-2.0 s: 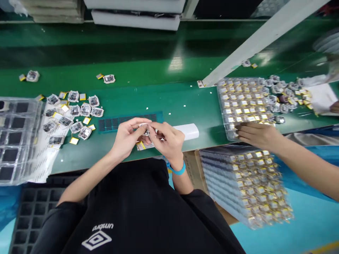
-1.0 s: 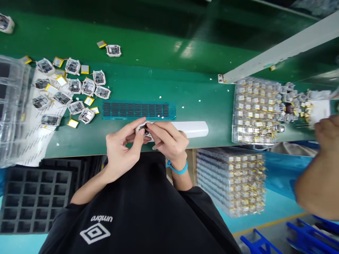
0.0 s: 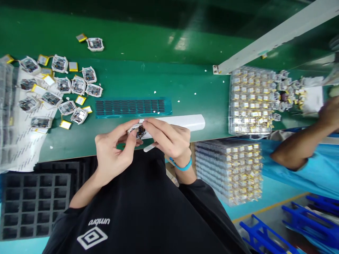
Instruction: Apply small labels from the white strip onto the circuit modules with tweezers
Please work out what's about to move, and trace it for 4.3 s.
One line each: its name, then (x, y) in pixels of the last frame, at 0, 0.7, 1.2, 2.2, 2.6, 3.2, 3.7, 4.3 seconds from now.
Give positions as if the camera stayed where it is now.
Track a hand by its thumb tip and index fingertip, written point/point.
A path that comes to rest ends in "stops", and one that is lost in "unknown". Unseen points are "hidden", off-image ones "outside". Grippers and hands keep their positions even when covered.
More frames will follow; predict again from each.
white circuit module with yellow battery: (138, 131) (134, 138) (145, 137) (151, 139) (150, 138) (156, 137) (155, 134) (157, 128)
metal tweezers: (151, 147) (157, 131) (183, 136) (174, 131) (180, 129) (180, 134) (178, 135) (193, 118)
left hand: (135, 130)/(141, 122) (138, 136)/(140, 136) (148, 137)/(153, 135) (149, 139)/(155, 137) (148, 139)/(154, 138) (161, 146)/(164, 129) (160, 140)/(160, 125) (159, 126)/(160, 123)
right hand: (151, 134)/(139, 125) (137, 132)/(138, 131) (208, 127)/(171, 130) (179, 126)/(168, 131) (189, 125)/(176, 129) (184, 128)/(168, 132) (182, 131)/(169, 133) (192, 118)/(182, 115)

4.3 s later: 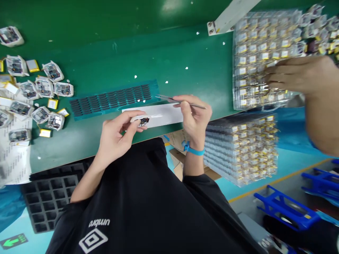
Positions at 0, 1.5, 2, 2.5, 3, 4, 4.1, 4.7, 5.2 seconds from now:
white circuit module with yellow battery: (141, 121) (82, 97) (83, 121) (87, 122) (85, 124) (71, 38) (57, 29) (32, 24) (32, 24)
white circuit module with yellow battery: (53, 71) (53, 71) (53, 71) (53, 71) (53, 71) hidden hidden (48, 74) (94, 121)
metal tweezers: (181, 102) (145, 121) (132, 137) (133, 145) (134, 147) (146, 141) (152, 141) (145, 129) (112, 124)
left hand: (141, 119)/(144, 115) (91, 97)/(93, 93) (106, 113)/(105, 112) (110, 116)/(105, 117) (111, 115)/(103, 122) (82, 46)/(57, 14) (69, 40)/(47, 5) (63, 77)/(50, 65) (100, 110)/(99, 103)
right hand: (180, 102)/(170, 101) (148, 121)/(135, 117) (130, 137)/(122, 136) (128, 145)/(123, 143) (129, 147)/(123, 146) (147, 138)/(135, 137) (151, 137)/(140, 136) (148, 132)/(136, 128) (105, 113)/(98, 108)

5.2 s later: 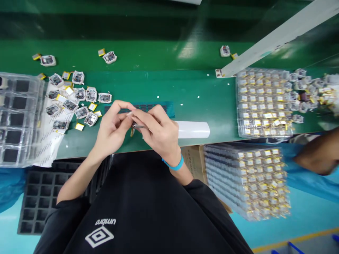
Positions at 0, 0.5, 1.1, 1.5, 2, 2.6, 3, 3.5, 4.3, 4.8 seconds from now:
white circuit module with yellow battery: (132, 120) (133, 126) (132, 129) (138, 136) (138, 137) (133, 138) (131, 134) (133, 136) (145, 138) (147, 133)
metal tweezers: (141, 126) (150, 136) (162, 150) (166, 149) (167, 151) (166, 147) (155, 146) (145, 155) (179, 140) (182, 126)
left hand: (141, 112)/(135, 109) (137, 121)/(136, 120) (134, 125)/(132, 125) (148, 135)/(147, 132) (149, 134)/(146, 134) (140, 135)/(142, 133) (141, 131)/(135, 127) (140, 133)/(135, 135) (148, 139)/(150, 137) (148, 133)/(149, 134)
right hand: (138, 117)/(134, 112) (145, 126)/(143, 127) (146, 129)/(139, 128) (152, 129)/(143, 129) (151, 134)/(144, 130) (147, 130)/(141, 131) (149, 128)/(138, 124) (148, 135)/(137, 126) (189, 127)/(163, 137) (173, 120)/(168, 123)

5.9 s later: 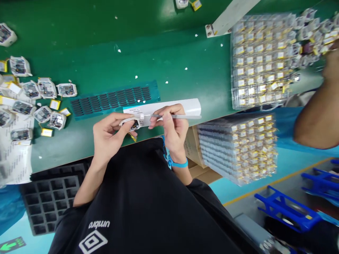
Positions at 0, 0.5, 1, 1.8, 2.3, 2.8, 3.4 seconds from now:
white circuit module with yellow battery: (131, 123) (140, 128) (140, 129) (148, 108) (145, 107) (108, 89) (107, 104)
metal tweezers: (175, 116) (168, 124) (167, 122) (183, 79) (167, 83) (190, 83) (152, 136)
left hand: (137, 122)/(135, 119) (147, 137)/(144, 120) (147, 138)/(146, 120) (147, 108)/(149, 107) (144, 105)/(148, 103) (109, 90)/(121, 90) (114, 105)/(106, 110)
right hand: (165, 113)/(160, 117) (161, 120)/(156, 125) (158, 121)/(154, 126) (170, 80)/(162, 83) (156, 83)/(151, 90) (180, 83)/(170, 75) (138, 129)/(128, 127)

